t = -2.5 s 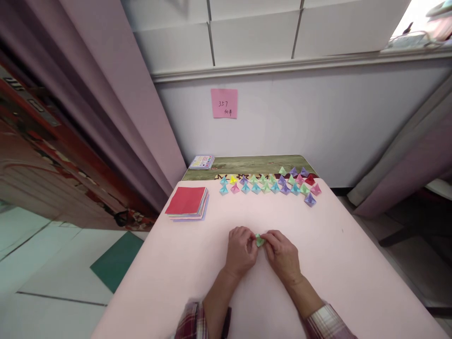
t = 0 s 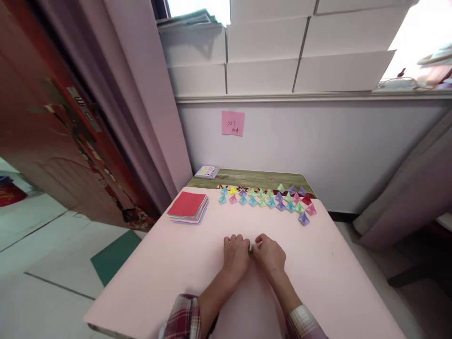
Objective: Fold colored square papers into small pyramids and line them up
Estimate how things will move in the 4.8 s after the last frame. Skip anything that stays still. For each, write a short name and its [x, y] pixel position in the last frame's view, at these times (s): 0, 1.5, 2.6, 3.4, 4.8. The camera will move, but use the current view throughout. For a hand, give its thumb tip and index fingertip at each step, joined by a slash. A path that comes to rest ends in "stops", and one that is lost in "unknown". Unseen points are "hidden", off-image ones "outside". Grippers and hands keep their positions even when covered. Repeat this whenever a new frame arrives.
light green paper pyramid: [251, 249] [249, 232] [249, 234] [257, 223] [271, 179]
left hand: [245, 247]/[249, 253] [236, 227]/[240, 226] [246, 235]/[249, 238] [234, 227]/[239, 220] [234, 227]/[238, 226]
right hand: [259, 245]/[257, 244] [259, 237]/[255, 239] [254, 234]/[252, 238] [263, 216]/[262, 222] [277, 181]/[278, 181]

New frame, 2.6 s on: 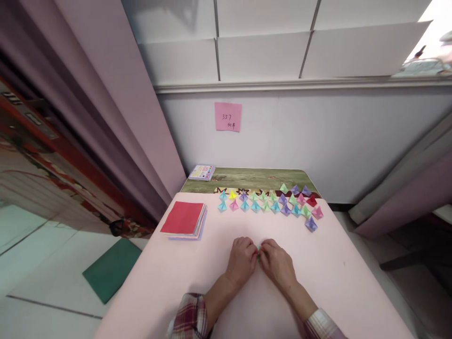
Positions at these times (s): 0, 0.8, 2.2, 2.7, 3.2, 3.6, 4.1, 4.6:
light green paper pyramid: [258, 251] [266, 238] [275, 182] [273, 188] stops
left hand: [255, 254]/[258, 257] [241, 245]/[246, 236] [240, 243]/[244, 242] [239, 243]/[244, 242] [241, 242]/[246, 241] [234, 248]/[235, 242] [194, 240]/[188, 226] [190, 236]/[188, 230]
right hand: [264, 250]/[261, 255] [271, 229]/[270, 235] [281, 183]/[282, 183] [276, 187]/[279, 187] unknown

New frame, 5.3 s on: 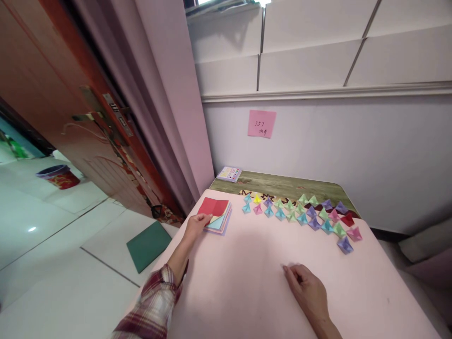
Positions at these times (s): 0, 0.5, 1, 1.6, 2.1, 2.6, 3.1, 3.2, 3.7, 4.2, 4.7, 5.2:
red origami paper sheet: [213, 208] [213, 209] [276, 244] [270, 243] [265, 240] [263, 239] [275, 237] [272, 236] [270, 237] [270, 237] [271, 240] [276, 245]
left hand: [213, 215]/[207, 224] [213, 219]/[209, 221] [266, 256]/[273, 259] [257, 249]/[259, 237] [255, 246]/[249, 223] [255, 246]/[247, 223] [276, 240]/[277, 242] [276, 238]/[276, 239] [275, 242]/[273, 243] [270, 239]/[275, 244] [277, 248]/[277, 248] [276, 249]/[275, 249]
right hand: [287, 268]/[290, 279] [287, 268]/[290, 278] [295, 265]/[300, 257] [288, 252]/[287, 253] [286, 247]/[291, 239] [270, 234]/[278, 236] [284, 239]/[281, 238] [286, 240]/[282, 237] [281, 252]/[281, 244] [281, 249]/[281, 254] [281, 248]/[280, 244] [283, 247]/[281, 248]

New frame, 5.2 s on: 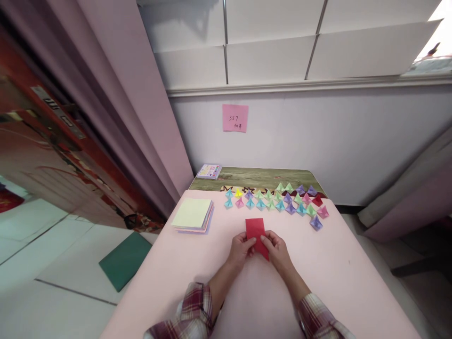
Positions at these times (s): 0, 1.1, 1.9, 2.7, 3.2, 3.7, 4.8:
red origami paper sheet: [256, 235] [257, 243] [257, 244] [260, 244] [257, 242] [258, 244] [263, 247]
left hand: [257, 239]/[257, 239] [256, 241]/[254, 243] [255, 238]/[252, 239] [252, 239]/[249, 235] [256, 239]/[256, 240] [256, 236]/[257, 242] [259, 248]/[263, 238]
right hand: [263, 237]/[262, 238] [261, 243]/[262, 231] [265, 238]/[265, 231] [261, 241]/[264, 248] [259, 241]/[258, 240] stops

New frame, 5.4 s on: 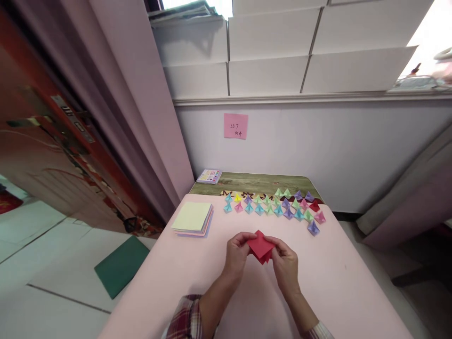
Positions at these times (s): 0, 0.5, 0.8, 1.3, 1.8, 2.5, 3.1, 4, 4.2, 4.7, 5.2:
red origami paper sheet: [261, 247] [262, 253] [262, 263] [266, 268] [262, 269] [264, 266] [263, 267] [263, 272] [263, 271] [262, 268] [266, 266]
left hand: [255, 243]/[255, 238] [259, 256]/[261, 247] [261, 271]/[263, 257] [258, 278]/[255, 259] [254, 264]/[253, 257] [257, 264]/[262, 260] [265, 271]/[263, 264] [260, 264]/[262, 263] [261, 265]/[258, 251] [261, 259]/[259, 259] [262, 259]/[262, 260]
right hand: [270, 247]/[265, 240] [271, 257]/[271, 237] [276, 259]/[269, 256] [279, 271]/[272, 264] [274, 276]/[268, 266] [273, 269]/[270, 262] [273, 267]/[272, 268] [270, 268]/[273, 273] [270, 267]/[274, 271] [272, 269]/[272, 257] [273, 275]/[270, 278]

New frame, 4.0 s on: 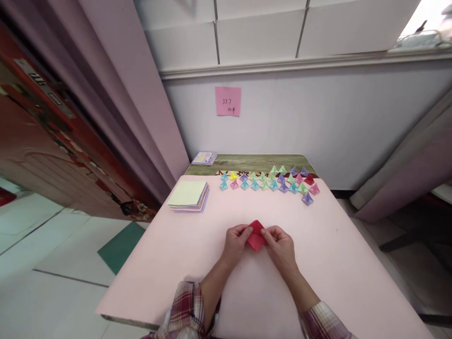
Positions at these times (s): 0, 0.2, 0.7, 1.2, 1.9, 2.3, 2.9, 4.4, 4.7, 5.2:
red origami paper sheet: [256, 235] [256, 234] [255, 232] [259, 230] [269, 236] [266, 234] [260, 238] [265, 229] [264, 230] [259, 231]
left hand: [253, 228]/[255, 228] [253, 228]/[252, 218] [254, 224]/[253, 226] [255, 224]/[255, 225] [269, 235]/[267, 235] [266, 233]/[259, 234] [261, 235]/[250, 219] [262, 233]/[260, 232] [263, 234]/[261, 233] [258, 229]/[259, 235]
right hand: [263, 231]/[265, 236] [263, 230]/[267, 234] [264, 231]/[265, 223] [265, 236]/[263, 240] [271, 232]/[267, 239] [271, 232]/[270, 239] [264, 240]/[262, 241] [273, 229]/[272, 230] [271, 230]/[271, 231] [268, 234]/[265, 235]

